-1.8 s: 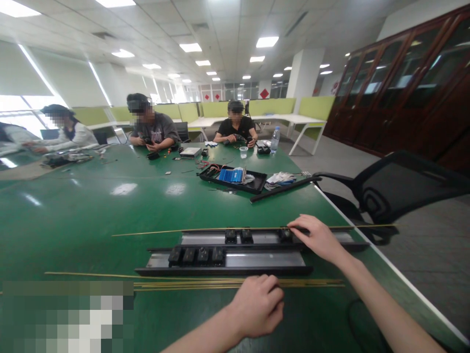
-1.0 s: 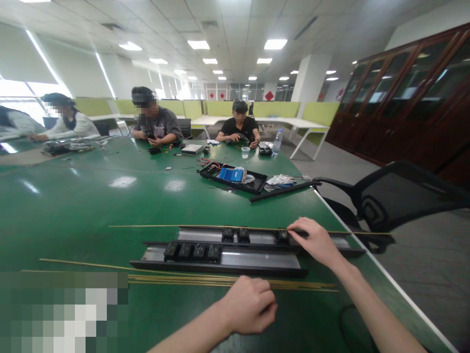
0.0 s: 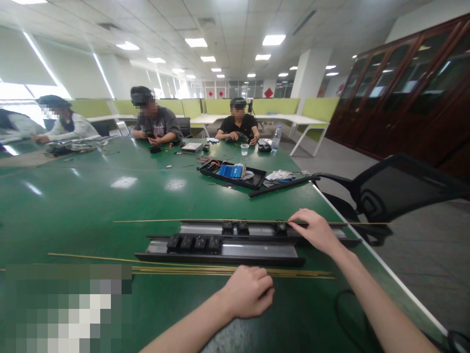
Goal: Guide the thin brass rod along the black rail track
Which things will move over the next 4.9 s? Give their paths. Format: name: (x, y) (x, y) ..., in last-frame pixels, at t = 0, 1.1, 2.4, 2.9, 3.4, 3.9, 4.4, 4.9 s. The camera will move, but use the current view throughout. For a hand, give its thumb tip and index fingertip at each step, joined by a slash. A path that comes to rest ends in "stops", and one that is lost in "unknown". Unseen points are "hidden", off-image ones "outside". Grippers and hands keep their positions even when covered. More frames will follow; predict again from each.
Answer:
right hand: (291, 223)/(291, 225) (292, 223)/(292, 225) (295, 223)/(295, 225) (297, 223)/(297, 225) (299, 223)/(299, 224) (302, 223)/(302, 224) stops

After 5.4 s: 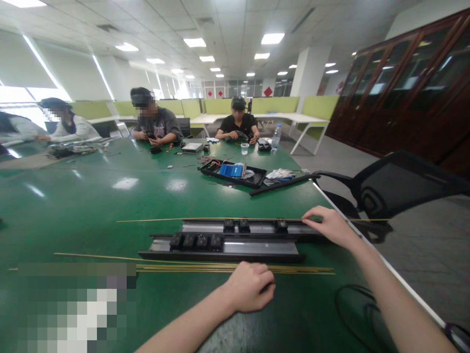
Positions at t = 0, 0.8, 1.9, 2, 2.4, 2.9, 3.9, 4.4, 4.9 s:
right hand: (304, 220)/(303, 221) (302, 221)/(304, 221) (303, 222)/(304, 222) (303, 222)/(304, 222) (305, 221)/(306, 221) (309, 221)/(310, 221) (321, 221)/(322, 220) (324, 221)/(325, 220) (330, 221)/(332, 220)

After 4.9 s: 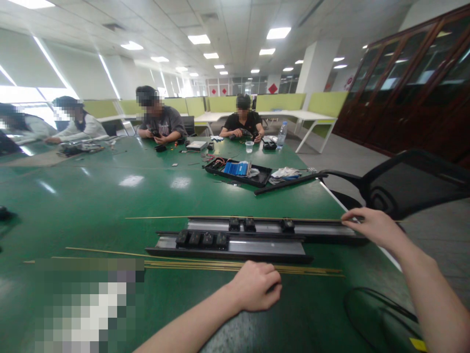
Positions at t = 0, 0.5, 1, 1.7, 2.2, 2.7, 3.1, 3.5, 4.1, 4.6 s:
right hand: (343, 222)/(344, 220) (348, 222)/(348, 220) (350, 221)/(351, 221) (354, 222)/(355, 221) (357, 221)/(359, 221) (362, 220)/(365, 221) (366, 220)/(370, 222) (370, 221)/(373, 222) (379, 221)/(382, 222) (383, 221)/(387, 222)

